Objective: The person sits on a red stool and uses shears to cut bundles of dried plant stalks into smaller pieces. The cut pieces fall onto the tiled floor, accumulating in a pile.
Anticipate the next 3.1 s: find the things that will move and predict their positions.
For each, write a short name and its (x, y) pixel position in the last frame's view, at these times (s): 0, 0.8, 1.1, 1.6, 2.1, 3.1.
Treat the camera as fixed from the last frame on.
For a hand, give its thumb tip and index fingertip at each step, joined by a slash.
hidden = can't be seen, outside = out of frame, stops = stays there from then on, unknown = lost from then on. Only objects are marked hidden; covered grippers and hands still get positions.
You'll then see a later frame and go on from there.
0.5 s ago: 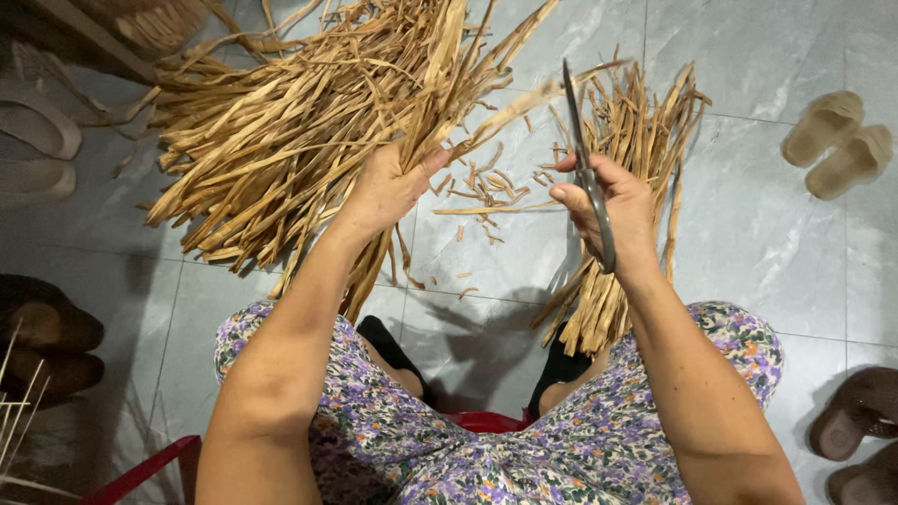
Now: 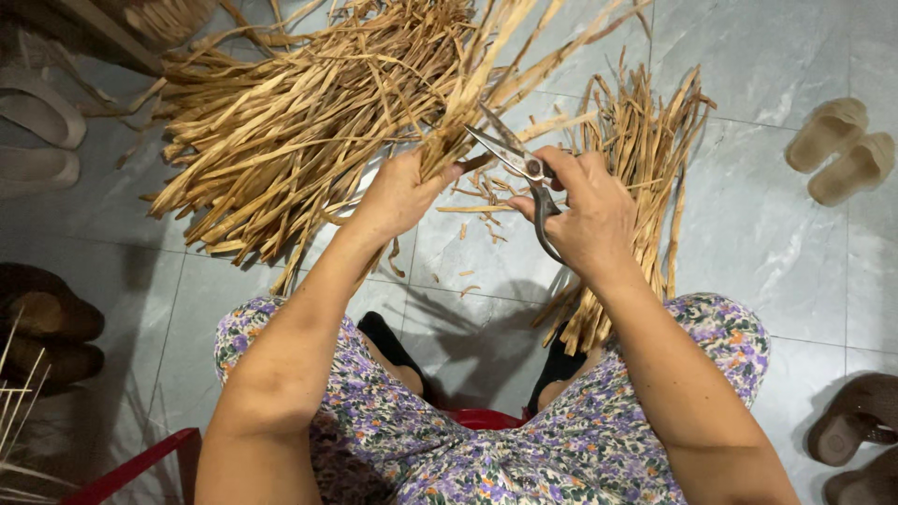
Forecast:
metal shears with dark handles: (533, 171) (557, 169) (530, 173) (539, 173) (541, 171) (576, 159)
small bundle of dried plant stalks: (439, 144) (419, 134) (446, 149) (459, 166) (430, 138) (418, 142)
left hand: (456, 171)/(451, 152) (432, 148)/(421, 122) (455, 172)/(438, 136) (465, 191)/(458, 143) (435, 163)/(423, 117) (427, 169)/(411, 128)
right hand: (512, 204)/(539, 157) (520, 191)/(539, 157) (506, 211)/(530, 157) (513, 196)/(524, 165) (518, 201)/(539, 163) (543, 179)/(554, 157)

